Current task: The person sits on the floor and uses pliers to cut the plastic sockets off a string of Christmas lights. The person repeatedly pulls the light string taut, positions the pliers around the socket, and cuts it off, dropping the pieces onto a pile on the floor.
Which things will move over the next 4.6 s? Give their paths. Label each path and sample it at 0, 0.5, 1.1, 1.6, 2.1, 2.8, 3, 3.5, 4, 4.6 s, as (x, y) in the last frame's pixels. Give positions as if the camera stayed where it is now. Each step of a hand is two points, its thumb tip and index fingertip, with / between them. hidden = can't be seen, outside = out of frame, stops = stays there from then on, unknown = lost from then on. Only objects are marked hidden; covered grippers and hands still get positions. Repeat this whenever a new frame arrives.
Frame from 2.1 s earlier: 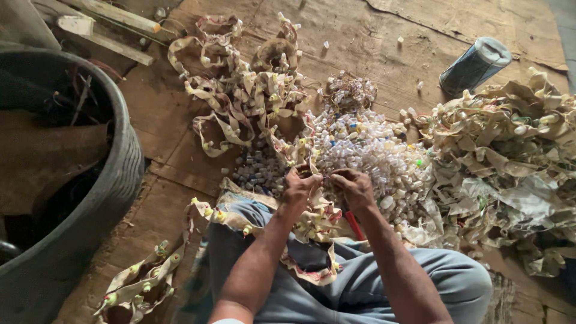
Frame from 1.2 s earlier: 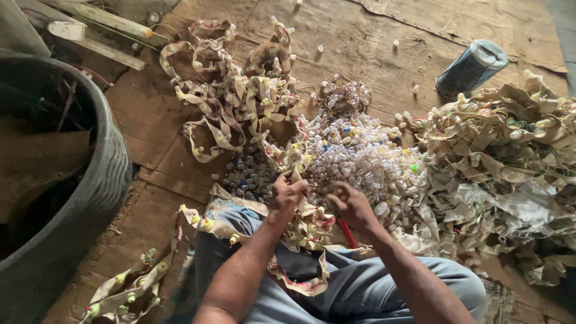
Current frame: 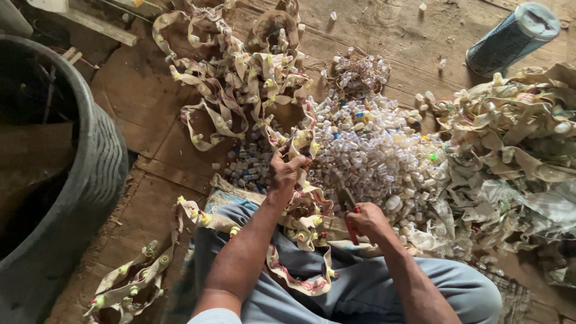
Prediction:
red-handled pliers: (349, 205) (331, 201) (328, 198) (330, 197) (344, 193) (360, 171) (341, 176) (362, 170) (341, 197) (353, 189)
beige light string with yellow sockets: (295, 156) (299, 155) (302, 156) (300, 156) (301, 158) (319, 169) (320, 174) (324, 176) (304, 159) (299, 159)
left hand: (303, 156)/(297, 144) (307, 156)/(298, 141) (314, 161)/(306, 146) (309, 161)/(305, 146) (301, 160)/(305, 149) (328, 176)/(330, 187) (332, 182)/(334, 187) (333, 182)/(333, 180) (311, 160)/(309, 158) (300, 153)/(299, 154)
right hand: (347, 216)/(350, 221) (332, 221)/(328, 217) (323, 213)/(322, 209) (324, 203)/(326, 207) (342, 198)/(339, 199) (342, 185)/(352, 174) (335, 192)/(341, 172) (347, 187)/(356, 171) (336, 202)/(335, 188) (345, 199)/(346, 197)

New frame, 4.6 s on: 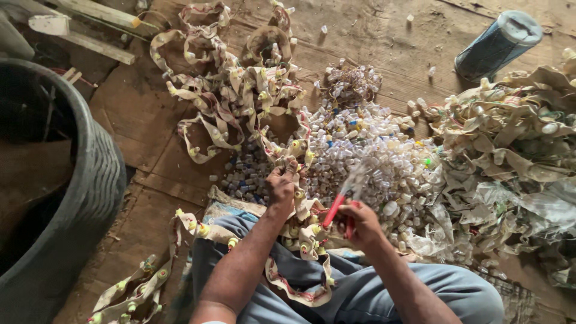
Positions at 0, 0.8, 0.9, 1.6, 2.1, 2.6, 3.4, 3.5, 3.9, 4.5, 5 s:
red-handled pliers: (348, 194) (339, 186) (339, 191) (346, 195) (322, 196) (321, 193) (323, 193) (322, 192) (336, 187) (341, 181) (346, 181)
beige light string with yellow sockets: (294, 167) (290, 164) (289, 165) (289, 166) (292, 165) (293, 165) (295, 168) (293, 167) (291, 163) (305, 177) (315, 189)
left hand: (295, 160)/(294, 161) (292, 158)/(290, 160) (291, 158)/(289, 161) (288, 157)/(288, 161) (290, 157)/(292, 172) (294, 160)/(293, 172) (296, 161)/(295, 171) (293, 160)/(294, 165) (286, 172)/(286, 158) (309, 174)/(317, 170) (324, 210)/(328, 193)
right hand: (342, 205)/(342, 203) (334, 202)/(332, 212) (332, 208)/(335, 212) (343, 217)/(339, 199) (334, 221)/(326, 206) (331, 220)/(325, 202) (318, 207)/(318, 210) (318, 206)/(319, 214) (334, 199)/(334, 206) (330, 194)/(330, 192) (340, 186)/(336, 192)

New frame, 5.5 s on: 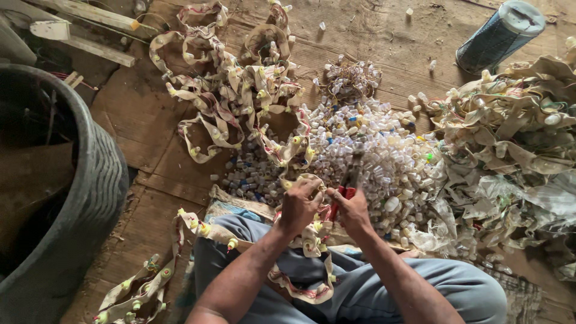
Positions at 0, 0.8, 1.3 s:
red-handled pliers: (349, 183) (344, 182) (357, 173)
left hand: (322, 194)/(322, 181) (323, 189)/(325, 197) (325, 186)/(324, 186)
right hand: (331, 190)/(339, 189) (333, 191)/(339, 185) (338, 185)/(349, 180)

